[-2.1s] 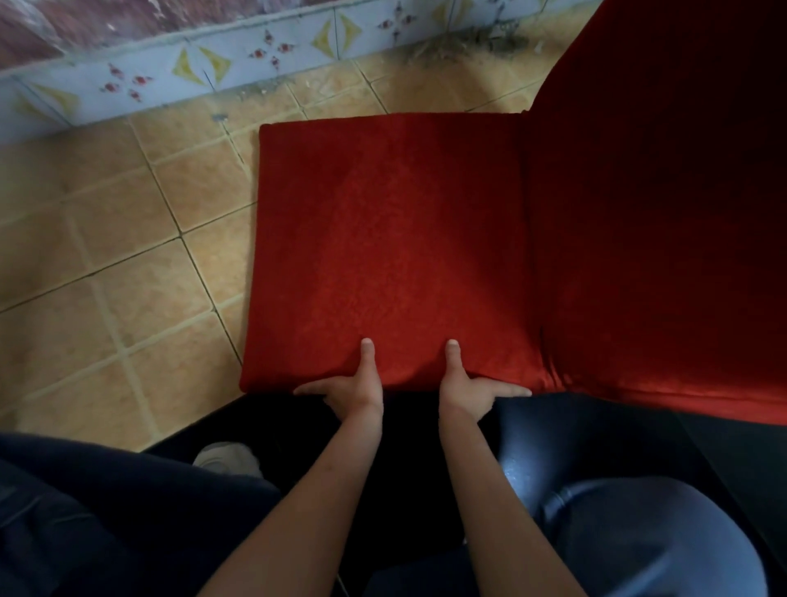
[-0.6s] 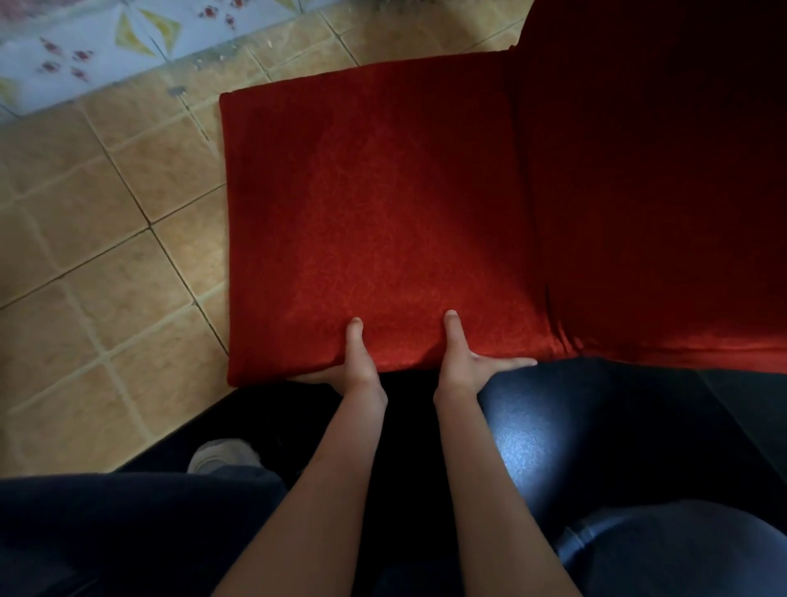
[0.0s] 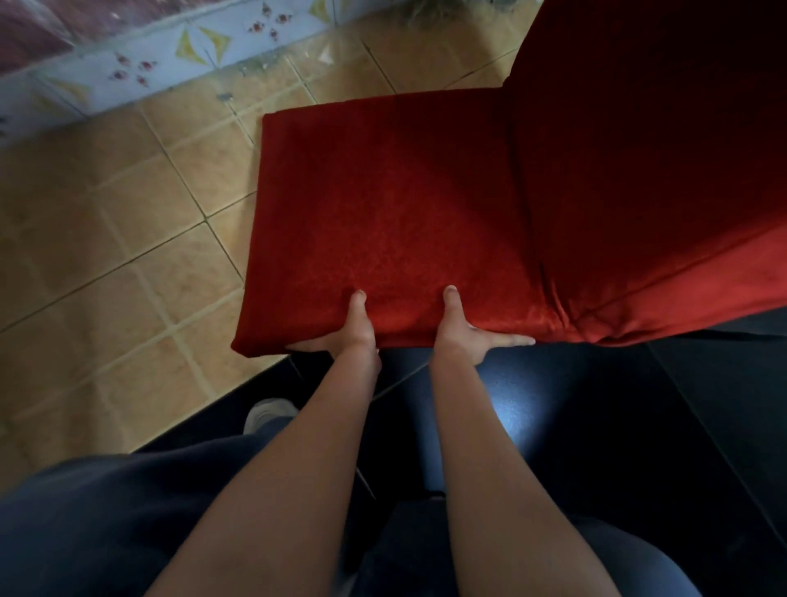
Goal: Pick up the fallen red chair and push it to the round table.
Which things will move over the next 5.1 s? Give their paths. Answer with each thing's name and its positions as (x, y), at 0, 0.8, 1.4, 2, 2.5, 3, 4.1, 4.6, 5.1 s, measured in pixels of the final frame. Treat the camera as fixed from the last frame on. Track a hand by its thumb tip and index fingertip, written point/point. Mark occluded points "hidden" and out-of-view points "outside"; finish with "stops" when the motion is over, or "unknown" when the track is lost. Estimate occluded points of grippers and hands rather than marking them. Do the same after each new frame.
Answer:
red fabric-covered chair: (516, 222) (473, 278) (348, 336) (255, 460) (185, 528) (210, 481) (321, 335) (239, 312) (168, 310)
left hand: (362, 288)/(331, 326) (265, 360)/(232, 413) (90, 445)/outside outside outside outside (5, 248)/outside outside outside
right hand: (455, 286)/(529, 346) (380, 345)/(515, 424) (235, 433)/(387, 522) unknown

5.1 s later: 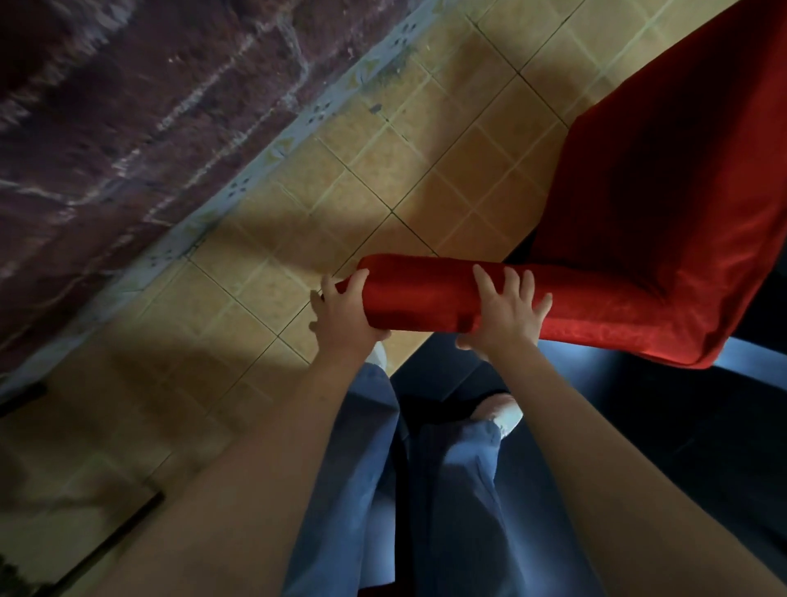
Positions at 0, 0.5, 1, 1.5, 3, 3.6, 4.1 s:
red fabric-covered chair: (615, 283) (599, 287) (610, 281) (597, 283) outside outside outside
left hand: (390, 329)/(366, 269) (383, 330)/(369, 277) (368, 319)/(364, 267) (360, 320)/(353, 273) (771, 290)/(739, 61) unknown
right hand: (455, 339)/(480, 262) (456, 325)/(463, 276) (463, 314)/(471, 289) (468, 315)/(473, 278) outside outside outside

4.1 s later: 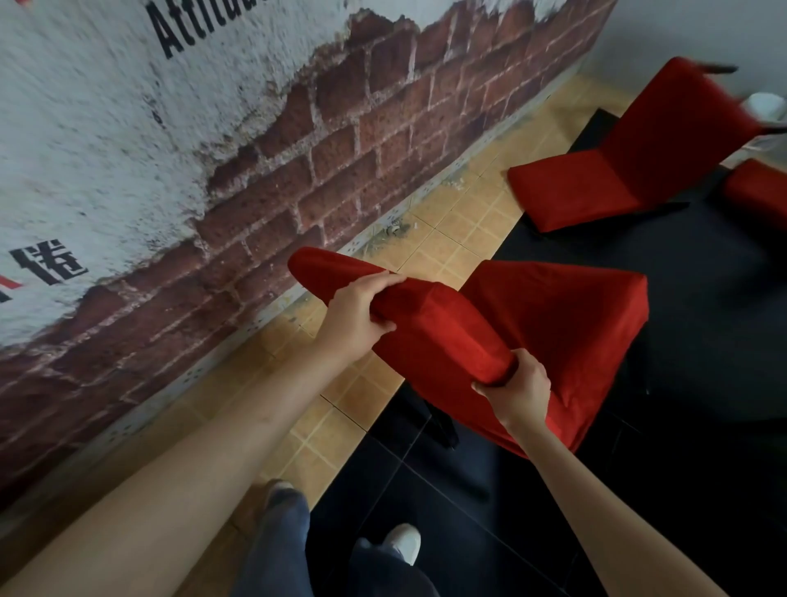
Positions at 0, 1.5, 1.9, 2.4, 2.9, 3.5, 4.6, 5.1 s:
red fabric-covered chair: (492, 351) (536, 381) (554, 396) (552, 406) (546, 405) (495, 393) (446, 369) (446, 369)
left hand: (393, 331)/(401, 274) (513, 458)/(536, 383) (556, 480)/(583, 417) (556, 486)/(587, 420) (543, 471)/(566, 414) (449, 480)/(472, 414) (343, 441)/(364, 379) (349, 442)/(372, 382)
right hand: (470, 385)/(500, 364) (627, 538)/(694, 474) outside outside outside outside/(629, 591) (469, 580)/(526, 520) (476, 583)/(534, 522)

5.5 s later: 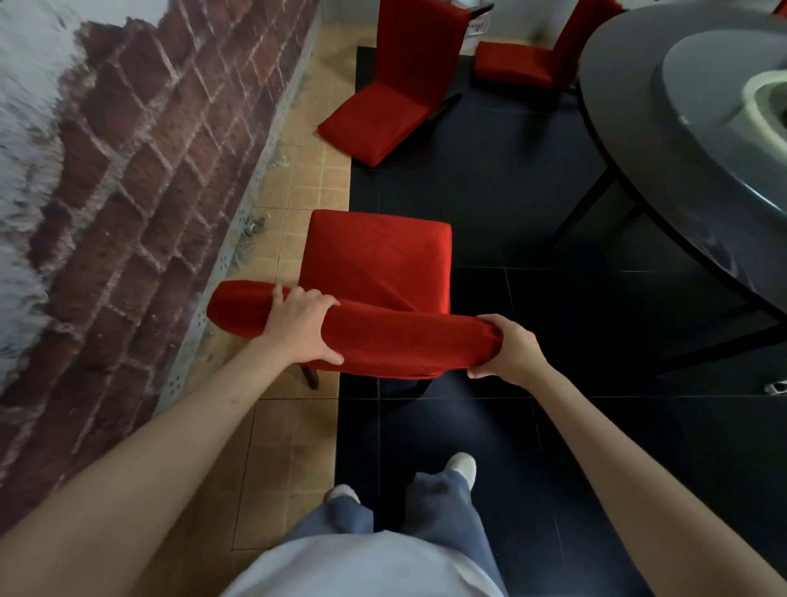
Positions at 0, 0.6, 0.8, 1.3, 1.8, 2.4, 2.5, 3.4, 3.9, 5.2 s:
red fabric-covered chair: (369, 305) (321, 325) stops
left hand: (347, 360)/(336, 301) (524, 287)/(500, 240) (556, 273)/(531, 231) (551, 189)/(527, 161) (519, 122)/(497, 105) (509, 46)/(489, 34) (504, 39)/(484, 27) outside (402, 23)/(383, 28) (395, 134)/(381, 142)
right hand: (467, 377)/(477, 317) (592, 320)/(582, 252) (614, 296)/(607, 234) (609, 208)/(603, 161) (567, 130)/(562, 96) (542, 51)/(543, 27) (538, 44)/(538, 22) (444, 3)/outside (425, 28)/(423, 27) (399, 127)/(405, 121)

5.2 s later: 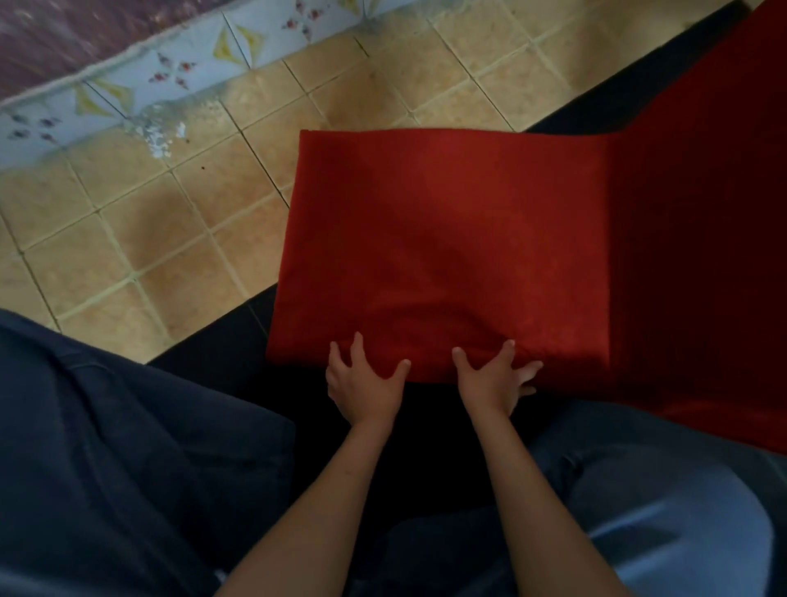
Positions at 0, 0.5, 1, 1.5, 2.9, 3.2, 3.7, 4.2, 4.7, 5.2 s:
red fabric-covered chair: (603, 259) (603, 259) (604, 266) (608, 266) (553, 301) (538, 334) (478, 392) (436, 431) (488, 383) (535, 333)
left hand: (406, 357)/(355, 332) (419, 352)/(335, 362) (420, 337)/(333, 352) (420, 337)/(333, 350) (305, 323)/(174, 320) (262, 346)/(126, 338) (163, 350)/(12, 315) (98, 276)/outside (174, 154)/(51, 89) (221, 105)/(97, 46)
right hand: (456, 347)/(511, 338) (478, 350)/(559, 370) (477, 343)/(561, 374) (476, 342)/(559, 369) (398, 346)/(517, 399) (362, 375)/(485, 443) (265, 399)/(395, 503) (199, 358)/(339, 493) (292, 248)/(437, 376) (340, 185)/(480, 302)

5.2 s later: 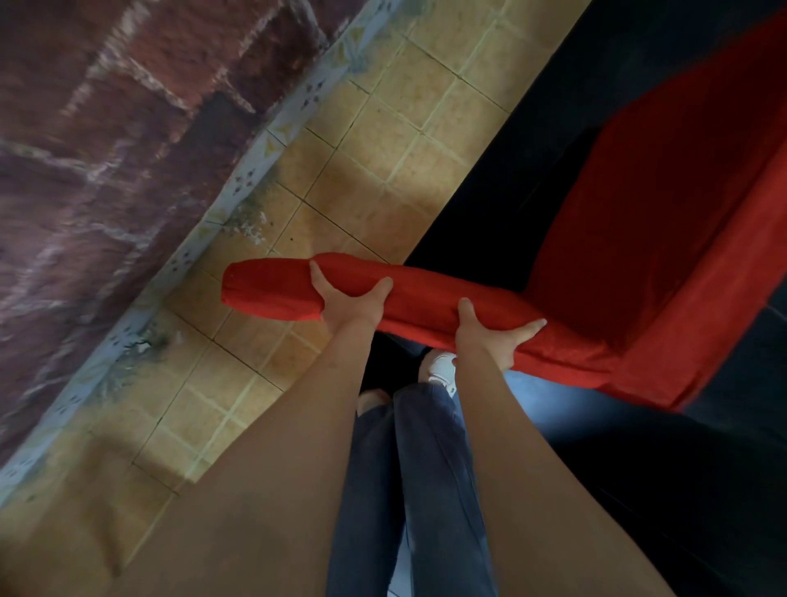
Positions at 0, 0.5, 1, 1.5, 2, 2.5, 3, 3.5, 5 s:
red fabric-covered chair: (572, 320) (569, 318) (531, 314) (508, 312) (509, 311) (521, 314) (540, 318) (710, 298) hidden
left hand: (391, 275)/(310, 262) (364, 304)/(304, 268) (299, 310)/(282, 244) (284, 319)/(277, 249) (275, 311)/(273, 258) (275, 312)/(273, 261) (273, 299)/(270, 243) (289, 266)/(229, 180) unknown
right hand: (466, 298)/(544, 324) (445, 315)/(505, 299) (347, 311)/(390, 254) (346, 322)/(375, 262) (363, 317)/(383, 270) (366, 319)/(387, 275) (389, 310)/(403, 266) (462, 297)/(487, 239) unknown

